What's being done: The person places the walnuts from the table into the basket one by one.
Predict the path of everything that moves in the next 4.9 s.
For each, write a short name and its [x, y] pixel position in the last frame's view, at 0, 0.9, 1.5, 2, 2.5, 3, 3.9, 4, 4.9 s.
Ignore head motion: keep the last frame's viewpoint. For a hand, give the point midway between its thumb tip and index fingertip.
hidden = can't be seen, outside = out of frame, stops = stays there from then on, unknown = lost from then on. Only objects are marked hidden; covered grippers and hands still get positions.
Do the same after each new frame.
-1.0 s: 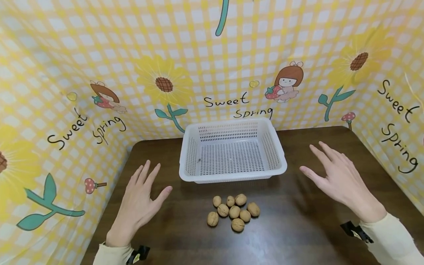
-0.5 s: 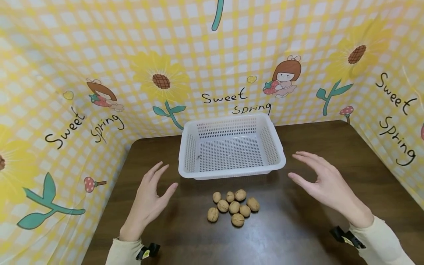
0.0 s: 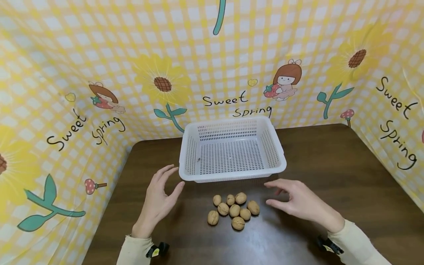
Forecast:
brown walnut: [253, 208] [253, 208] [253, 208] [255, 207] [254, 187] [246, 149] [233, 136] [234, 137] [234, 149]
left hand: [174, 175] [182, 177] [185, 179] [187, 177] [187, 178] [187, 180] stops
right hand: [257, 192] [245, 207] [244, 208] [246, 206] [244, 187] [237, 150] [223, 136] [224, 137] [225, 147]

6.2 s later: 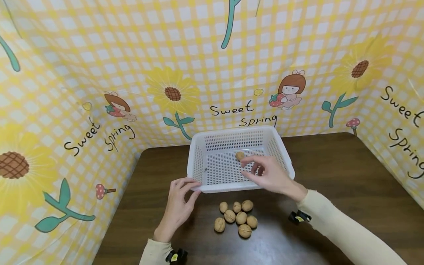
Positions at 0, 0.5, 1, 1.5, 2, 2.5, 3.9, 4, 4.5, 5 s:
brown walnut: [247, 205] [247, 205] [247, 205] [248, 206] [248, 207] [247, 208] [245, 165] [245, 160] [245, 137] [242, 135]
right hand: [233, 169] [240, 202] [241, 204] [241, 205] [241, 206] [240, 207] [239, 165] [238, 160] [238, 136] [235, 135]

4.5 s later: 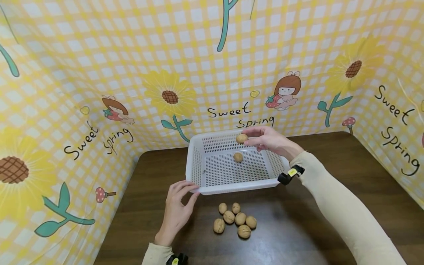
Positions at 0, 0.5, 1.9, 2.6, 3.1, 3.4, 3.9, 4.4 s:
brown walnut: [242, 138] [240, 136] [245, 154] stops
right hand: [235, 138] [232, 136] [238, 153] [231, 141] [230, 157] [231, 182] [241, 216] [241, 222]

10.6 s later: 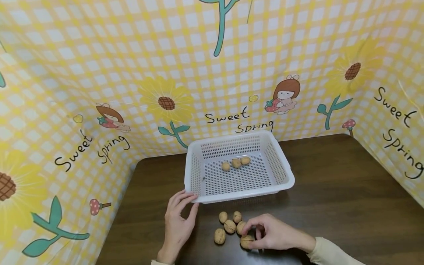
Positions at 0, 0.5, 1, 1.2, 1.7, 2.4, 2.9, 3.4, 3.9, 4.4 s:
brown walnut: [247, 241] [249, 245] [251, 241] [253, 236] [253, 201] [243, 145] [243, 147] [248, 163] [245, 165] [244, 165]
right hand: [238, 240] [238, 244] [241, 240] [242, 234] [244, 201] [235, 146] [234, 148] [239, 163] [237, 163] [234, 163]

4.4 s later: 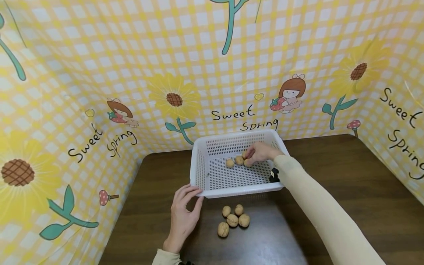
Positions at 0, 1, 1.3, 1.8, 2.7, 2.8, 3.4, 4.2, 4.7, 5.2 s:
brown walnut: [223, 230] [223, 230] [223, 230] [222, 229] [221, 237] [220, 236] [222, 204] [233, 151] [237, 164] [237, 164]
right hand: [239, 160] [224, 180] [216, 216] [213, 231] [211, 236] [211, 235] [214, 201] [223, 149] [229, 163] [228, 162]

